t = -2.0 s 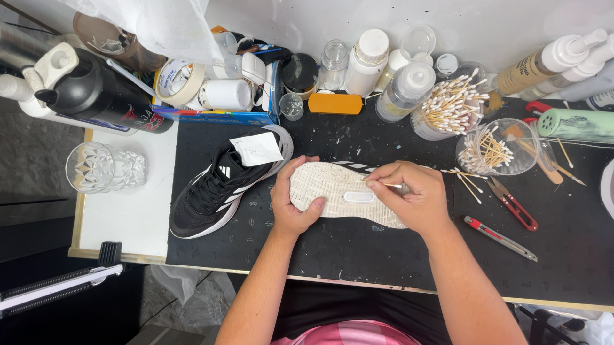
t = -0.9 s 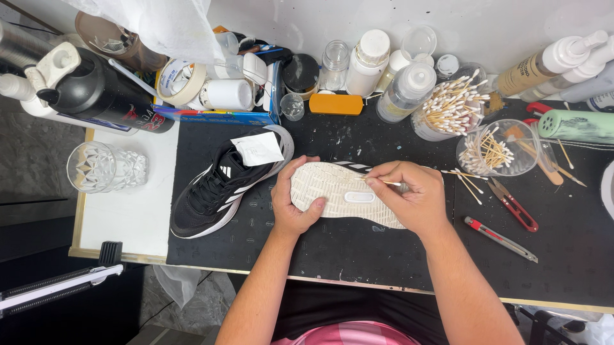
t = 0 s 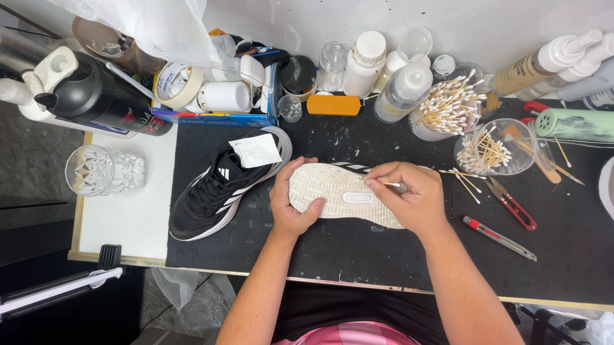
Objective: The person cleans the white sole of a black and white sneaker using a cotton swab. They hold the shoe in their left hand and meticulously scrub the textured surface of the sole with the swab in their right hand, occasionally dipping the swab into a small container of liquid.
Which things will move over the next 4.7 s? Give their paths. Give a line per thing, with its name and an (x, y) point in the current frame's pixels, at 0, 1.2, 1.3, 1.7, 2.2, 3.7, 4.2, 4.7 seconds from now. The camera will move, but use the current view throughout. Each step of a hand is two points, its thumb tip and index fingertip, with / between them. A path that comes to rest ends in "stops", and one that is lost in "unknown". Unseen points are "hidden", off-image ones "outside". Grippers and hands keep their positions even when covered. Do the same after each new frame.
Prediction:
cotton swab: (382, 183) (385, 179) (383, 175) (409, 178) (413, 178) (421, 160) (449, 90) (393, 156)
left hand: (324, 198)/(302, 159) (325, 198)/(303, 159) (324, 197)/(303, 158) (363, 149)/(359, 116) (422, 83)/(417, 62) (383, 94)/(378, 72) (325, 208)/(306, 169) (339, 225)/(295, 169)
right hand: (371, 181)/(385, 188) (372, 178)/(385, 184) (373, 176)/(385, 182) (402, 177)/(415, 178) (403, 178)/(416, 177) (415, 160)/(427, 159) (439, 87)/(455, 87) (388, 158)/(402, 153)

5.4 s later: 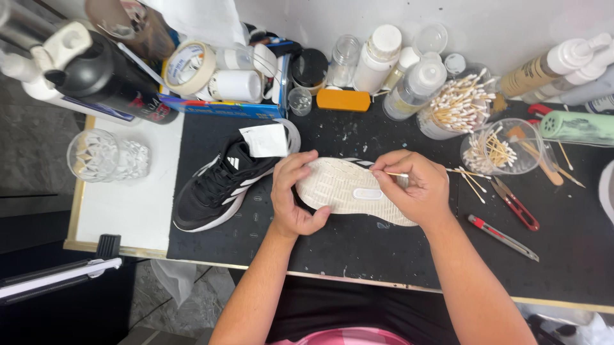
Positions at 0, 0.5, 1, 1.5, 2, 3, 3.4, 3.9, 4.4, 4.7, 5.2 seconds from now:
left hand: (332, 200)/(309, 167) (319, 179)/(329, 154) (313, 178)/(329, 165) (313, 175)/(333, 162) stops

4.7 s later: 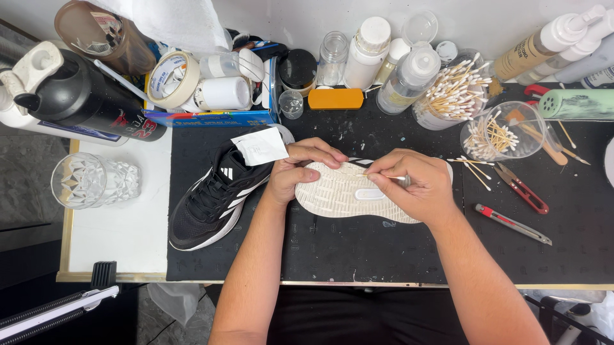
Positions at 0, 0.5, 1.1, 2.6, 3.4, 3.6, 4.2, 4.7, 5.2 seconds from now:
cotton swab: (384, 176) (383, 177) (383, 177) (389, 170) (466, 60) (466, 68) (389, 169) stops
left hand: (311, 181)/(335, 163) (311, 181)/(335, 163) (311, 181)/(335, 164) (310, 182)/(333, 166) (318, 180)/(339, 165) (323, 176)/(341, 161) (331, 177)/(338, 168) stops
right hand: (373, 174)/(386, 178) (371, 174)/(385, 178) (372, 175)/(386, 179) (378, 172)/(391, 173) (454, 58)/(472, 57) (452, 65)/(469, 69) (382, 172)/(393, 169) (379, 173)/(391, 172) (379, 173)/(393, 175)

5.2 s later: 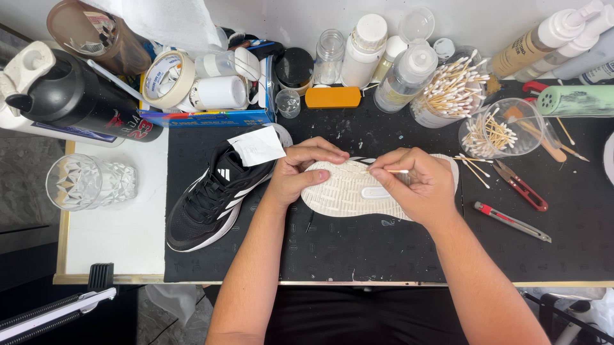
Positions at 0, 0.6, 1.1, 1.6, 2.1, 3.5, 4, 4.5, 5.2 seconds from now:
left hand: (328, 176)/(338, 159) (330, 177)/(338, 142) (330, 178)/(338, 141) (330, 177)/(335, 131) (330, 176)/(328, 121) stops

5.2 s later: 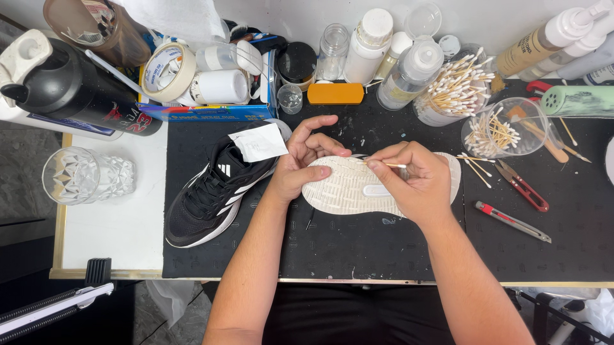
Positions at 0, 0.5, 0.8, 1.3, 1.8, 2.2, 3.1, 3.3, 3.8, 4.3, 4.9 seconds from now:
cotton swab: (385, 165) (384, 165) (386, 165) (385, 163) (385, 166) (466, 96) (474, 54) (462, 62) (453, 57) (396, 140) (378, 164)
right hand: (374, 166)/(390, 171) (375, 165)/(393, 172) (375, 165)/(393, 170) (375, 166)/(389, 166) (374, 169)/(388, 168) (453, 94)/(467, 99) (465, 60)/(476, 60) (460, 74)/(460, 65) (456, 68)/(456, 65) (394, 140)/(390, 130) (371, 169)/(373, 161)

